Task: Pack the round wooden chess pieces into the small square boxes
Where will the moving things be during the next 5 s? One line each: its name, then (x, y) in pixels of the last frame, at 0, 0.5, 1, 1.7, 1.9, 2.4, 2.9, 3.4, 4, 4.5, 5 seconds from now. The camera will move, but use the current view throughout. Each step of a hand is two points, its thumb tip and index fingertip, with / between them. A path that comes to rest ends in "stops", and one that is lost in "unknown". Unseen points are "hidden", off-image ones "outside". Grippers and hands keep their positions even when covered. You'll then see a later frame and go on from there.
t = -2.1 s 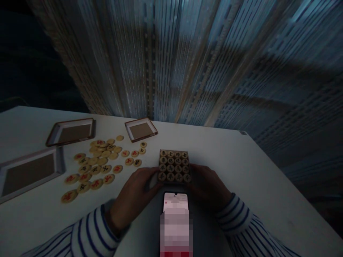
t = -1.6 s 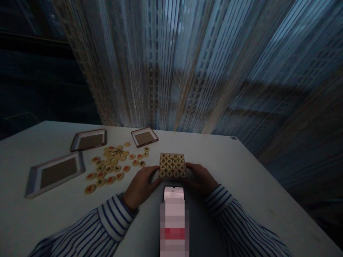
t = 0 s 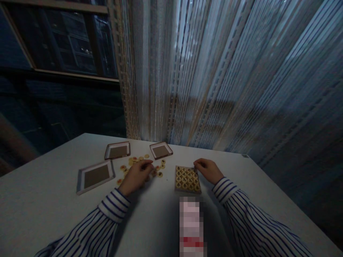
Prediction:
square box lid with printed calligraphy: (161, 151) (161, 151) (162, 150) (162, 147) (162, 145) (167, 146) (180, 162) (181, 172) (182, 169) (181, 171) (183, 173)
left hand: (153, 165)/(154, 163) (149, 151)/(151, 150) (153, 149)/(154, 149) (153, 145)/(155, 143) (153, 145)/(154, 141) (155, 149)/(154, 144) (168, 160)/(167, 159) (164, 163)/(168, 169) (162, 162)/(164, 161) (161, 164)/(163, 162) (162, 168)/(164, 163)
right hand: (195, 164)/(193, 166) (180, 152)/(178, 154) (172, 151)/(173, 150) (172, 149)/(172, 154) (174, 149)/(173, 154) (180, 152)/(178, 155) (197, 166)/(194, 168) (201, 177)/(197, 175) (203, 181)/(200, 174) (203, 182)/(200, 173) (205, 180)/(202, 171)

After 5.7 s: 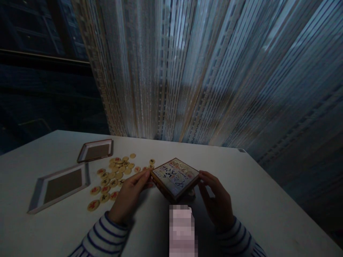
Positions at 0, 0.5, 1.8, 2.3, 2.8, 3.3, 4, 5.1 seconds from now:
square box lid with printed calligraphy: (175, 178) (173, 177) (180, 165) (177, 165) (175, 166) (177, 176) (179, 170) (177, 167)
left hand: (151, 173)/(155, 170) (153, 174)/(152, 169) (166, 189)/(165, 177) (162, 182)/(159, 172) (155, 176)/(154, 169) (155, 175)/(154, 170) (155, 175)/(152, 167) (160, 182)/(159, 170)
right hand: (202, 184)/(198, 176) (198, 186)/(194, 178) (201, 178)/(198, 175) (194, 184)/(192, 176) (188, 188)/(189, 179) (200, 179)/(197, 172) (200, 179)/(199, 175) (191, 187)/(192, 175)

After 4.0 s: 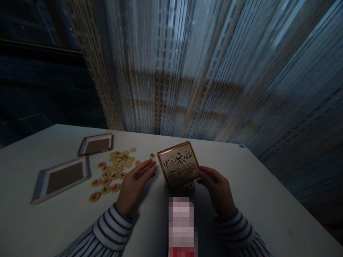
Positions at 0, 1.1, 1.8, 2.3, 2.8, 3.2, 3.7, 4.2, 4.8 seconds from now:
square box lid with printed calligraphy: (179, 164) (177, 161) (183, 170) (184, 171) (184, 172) (182, 171) stops
left hand: (154, 168)/(152, 161) (160, 175)/(159, 164) (162, 177)/(164, 170) (164, 183)/(167, 172) (167, 187)/(170, 174) stops
right hand: (199, 173)/(198, 169) (191, 180)/(191, 169) (202, 174)/(204, 160) (202, 171)/(203, 160) (200, 169)/(198, 160) (194, 166)/(193, 158) (192, 165)/(190, 158) (191, 166)/(189, 159) (191, 168)/(188, 161)

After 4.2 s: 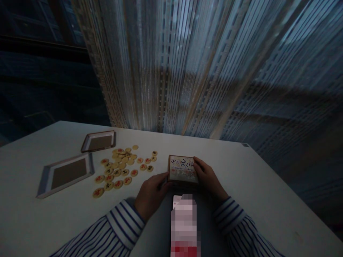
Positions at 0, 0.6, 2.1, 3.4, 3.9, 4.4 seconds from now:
left hand: (169, 183)/(171, 172) (169, 183)/(172, 173) (168, 182)/(171, 173) (169, 183)/(174, 174) (175, 174)/(175, 162) (178, 173)/(178, 161)
right hand: (194, 164)/(192, 157) (193, 166)/(191, 159) (196, 181)/(196, 162) (194, 186)/(188, 166) (188, 181)/(188, 163) (186, 179)/(187, 162)

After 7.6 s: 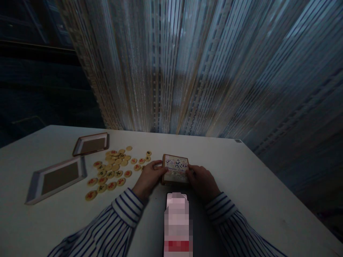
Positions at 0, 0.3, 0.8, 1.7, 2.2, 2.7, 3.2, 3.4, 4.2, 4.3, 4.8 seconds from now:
square box lid with printed calligraphy: (175, 169) (175, 169) (176, 166) (178, 164) (177, 163) (181, 161) (198, 161) (205, 162) (226, 165) (227, 165) (230, 162)
right hand: (188, 171)/(186, 168) (187, 170)/(186, 167) (189, 166)/(186, 164) (191, 165)/(186, 162) (190, 165)/(186, 163) (197, 162)/(190, 159) (212, 162)/(205, 160) (220, 165)/(213, 163) (238, 168)/(236, 167) (239, 168)/(237, 167) (243, 164)/(240, 165)

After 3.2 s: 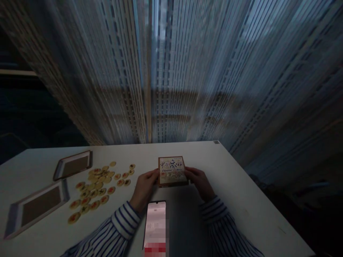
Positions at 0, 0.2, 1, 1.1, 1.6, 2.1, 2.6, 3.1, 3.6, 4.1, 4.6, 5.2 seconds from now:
square box lid with printed calligraphy: (173, 171) (179, 171) (200, 169) (201, 169) (206, 165) stops
left hand: (161, 170)/(164, 169) (169, 171)/(171, 170) (193, 170)/(194, 172) (194, 170)/(195, 171) (199, 165)/(198, 168) (199, 166)/(197, 169) (199, 167)/(197, 170) (204, 174)/(199, 159) unknown
right hand: (184, 171)/(180, 168) (191, 172)/(187, 170) (210, 171)/(209, 169) (211, 170)/(210, 169) (216, 166)/(214, 166) (216, 165)/(214, 165) (216, 164)/(215, 165) (216, 169)/(213, 164) (214, 170)/(212, 164) (213, 173)/(213, 164) stops

